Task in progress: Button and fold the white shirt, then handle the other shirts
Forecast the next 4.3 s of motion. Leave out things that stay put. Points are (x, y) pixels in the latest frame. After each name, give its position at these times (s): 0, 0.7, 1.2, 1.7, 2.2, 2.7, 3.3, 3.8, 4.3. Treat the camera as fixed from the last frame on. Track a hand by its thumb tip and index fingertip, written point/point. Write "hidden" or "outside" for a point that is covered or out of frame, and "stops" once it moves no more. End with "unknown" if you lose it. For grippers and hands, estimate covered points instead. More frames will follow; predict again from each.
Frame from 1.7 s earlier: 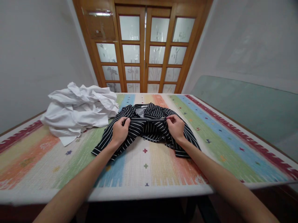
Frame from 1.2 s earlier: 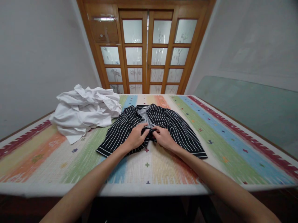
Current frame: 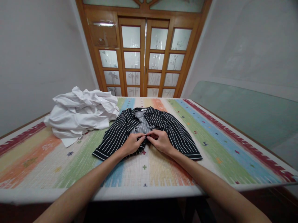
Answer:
left hand: (146, 137)/(150, 137) (131, 124)/(132, 126) (136, 131)/(142, 127) (147, 136)/(148, 138) (147, 138)/(149, 137) (146, 137)/(149, 139) (146, 138)/(145, 144) (134, 125)/(136, 129) (119, 120)/(118, 118)
right hand: (148, 137)/(146, 136) (168, 122)/(166, 121) (149, 134)/(146, 131) (149, 135)/(151, 135) (148, 136)/(150, 135) (148, 139)/(152, 137) (150, 140)/(151, 139) (161, 129)/(160, 128) (167, 124)/(167, 123)

